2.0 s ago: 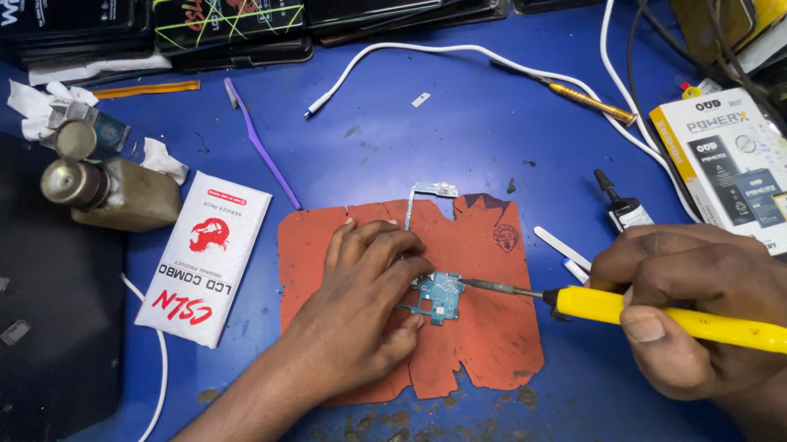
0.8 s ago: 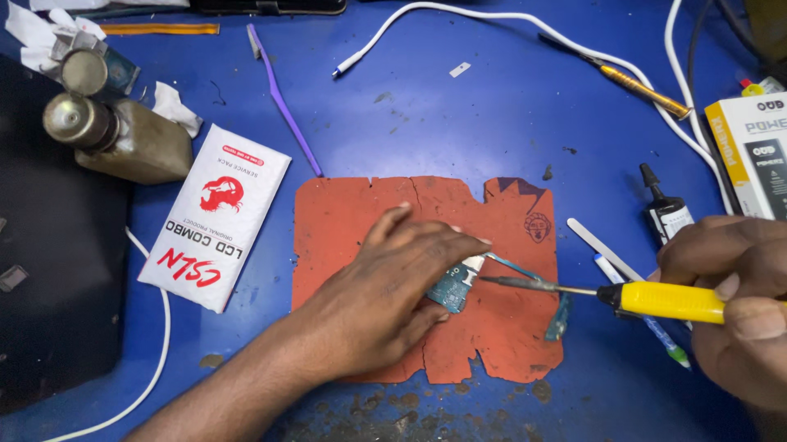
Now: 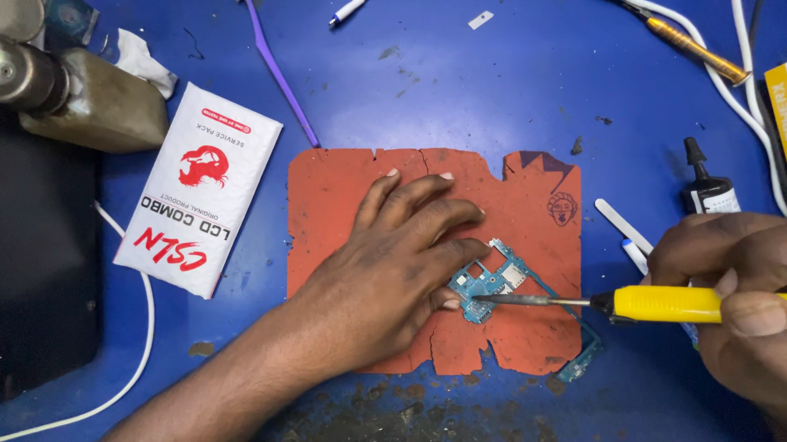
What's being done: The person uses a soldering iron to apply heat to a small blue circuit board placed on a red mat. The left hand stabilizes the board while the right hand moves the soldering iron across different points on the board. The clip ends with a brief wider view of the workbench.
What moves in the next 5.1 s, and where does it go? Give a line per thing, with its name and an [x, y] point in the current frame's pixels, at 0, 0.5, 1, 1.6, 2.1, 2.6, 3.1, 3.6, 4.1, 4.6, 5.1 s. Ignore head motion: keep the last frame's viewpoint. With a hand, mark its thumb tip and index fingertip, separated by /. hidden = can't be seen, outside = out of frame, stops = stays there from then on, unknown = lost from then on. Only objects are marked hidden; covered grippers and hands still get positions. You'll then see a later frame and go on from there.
yellow soldering iron: [652, 303] [700, 298] [718, 304] [725, 312] outside outside outside outside outside outside outside
small blue circuit board: [494, 285] [567, 273] [581, 281] [587, 288] [638, 291] [689, 312] [686, 318] [696, 320] [691, 316] [685, 314] [682, 312]
left hand: [456, 305]/[482, 253] [519, 281]/[552, 242] [533, 290]/[567, 252] [538, 296]/[572, 258] [583, 302]/[620, 261] [632, 322]/[671, 277] [625, 326]/[666, 285] [635, 330]/[679, 285] [629, 328]/[674, 281] [628, 323]/[670, 279] [621, 321]/[664, 281]
right hand: [709, 260]/[697, 286] [756, 283]/[766, 284] [782, 292]/[773, 292] outside/[784, 295] outside outside outside outside outside outside outside

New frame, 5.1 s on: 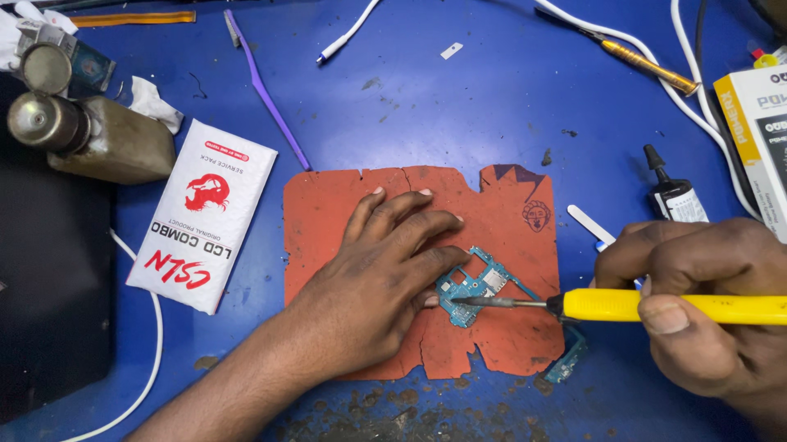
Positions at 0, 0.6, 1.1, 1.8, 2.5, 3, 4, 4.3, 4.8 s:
yellow soldering iron: [607, 306] [626, 309] [617, 306] [622, 309] [629, 313] [636, 304] [706, 324] [689, 314] [683, 309]
small blue circuit board: [476, 287] [484, 291] [482, 290] [484, 288] [486, 290] [488, 288] [517, 301] [513, 297] [511, 295]
left hand: [432, 298]/[460, 261] [440, 304]/[468, 259] [440, 302]/[466, 260] [440, 303]/[467, 258] [444, 304]/[471, 259] [444, 302]/[472, 258] [469, 316]/[501, 266] [465, 311]/[497, 261] [464, 311]/[495, 260]
right hand: [642, 310]/[662, 324] [661, 293]/[673, 279] [657, 295]/[666, 272] [663, 296]/[675, 279] [666, 308]/[678, 303] [668, 304]/[680, 286] [746, 303]/[757, 291] [723, 301]/[741, 312] [723, 297]/[730, 293]

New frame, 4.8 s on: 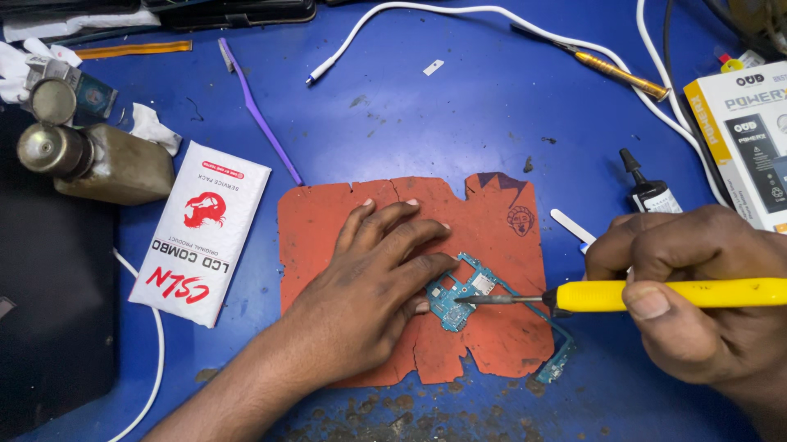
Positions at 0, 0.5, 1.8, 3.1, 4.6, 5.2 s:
yellow soldering iron: [601, 296] [609, 295] [606, 290] [612, 294] [614, 302] [628, 312]
right hand: [630, 283]/[639, 280] [638, 274]/[653, 262] [643, 274]/[651, 255] [646, 276]/[651, 263] [647, 285]/[655, 269] [658, 287]/[670, 281]

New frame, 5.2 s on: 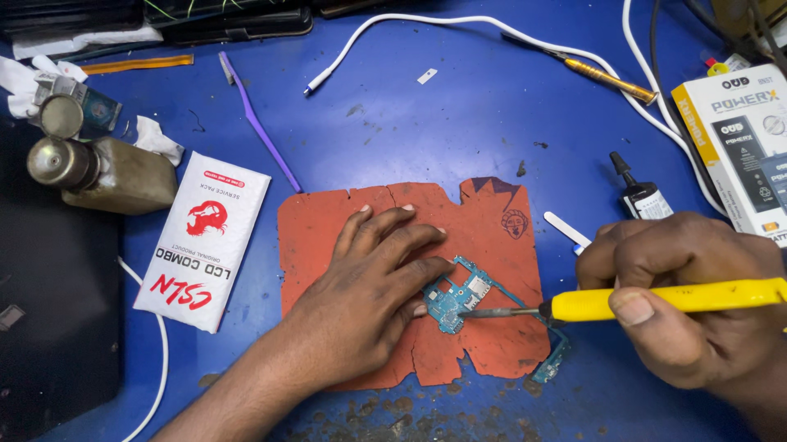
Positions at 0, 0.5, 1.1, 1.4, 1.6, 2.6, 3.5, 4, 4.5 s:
yellow soldering iron: [596, 306] [591, 300] [600, 304] [589, 309] [582, 306] [583, 310] [571, 309] [576, 311] [582, 315]
right hand: [621, 282]/[633, 277] [617, 284]/[626, 276] [624, 287]/[631, 277] [612, 290]/[625, 278] [605, 288]/[615, 275] [604, 290]/[616, 283] [597, 291]/[606, 276] [597, 292]/[607, 282] [603, 302]/[614, 291]

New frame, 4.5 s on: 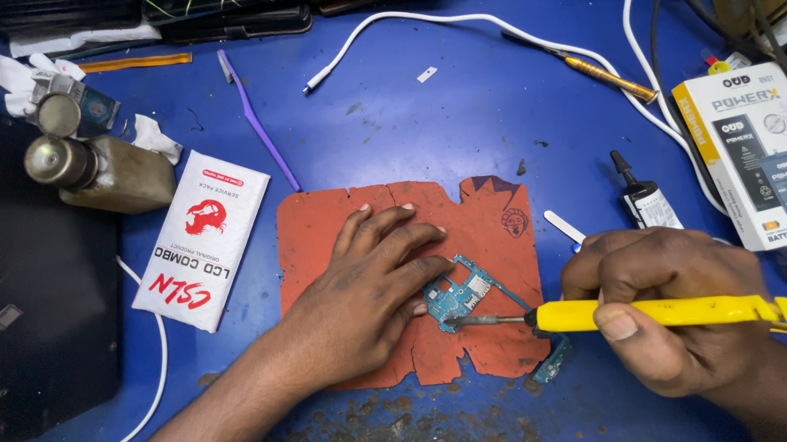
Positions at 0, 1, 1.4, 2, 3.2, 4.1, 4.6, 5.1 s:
yellow soldering iron: [582, 316] [581, 316] [581, 317] [584, 321] [582, 310] [590, 308] [603, 312] [606, 312]
right hand: [603, 302]/[614, 292] [606, 301]/[613, 283] [607, 305]/[611, 292] [609, 306]/[614, 290] [609, 296]/[622, 281] [611, 296]/[626, 291] [627, 297]/[636, 279] [628, 299]/[642, 284]

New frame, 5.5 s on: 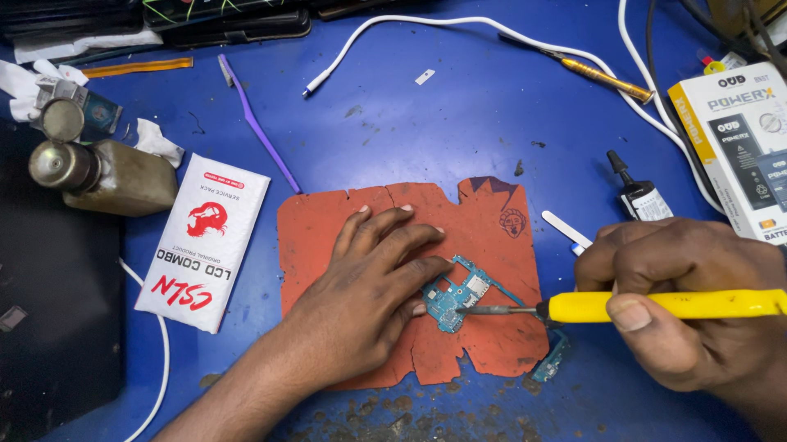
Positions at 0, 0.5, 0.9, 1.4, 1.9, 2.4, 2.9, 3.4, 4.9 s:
yellow soldering iron: [593, 307] [589, 308] [587, 307] [585, 308] [595, 315] [590, 315] [585, 318] stops
small blue circuit board: [460, 295] [459, 295] [456, 294] [457, 294] [460, 299] [459, 299] [452, 305] stops
left hand: [423, 309]/[446, 266] [423, 310]/[443, 265] [421, 308]/[442, 265] [421, 308]/[441, 265] [424, 313]/[447, 269] [420, 313]/[443, 270] [414, 318]/[435, 274] stops
right hand: [612, 293]/[627, 280] [614, 295]/[624, 280] [606, 308]/[629, 318] [605, 307]/[626, 314] [618, 301]/[631, 293] [614, 302]/[623, 287] [608, 310]/[623, 310] [607, 309]/[617, 297] [597, 309]/[623, 323]

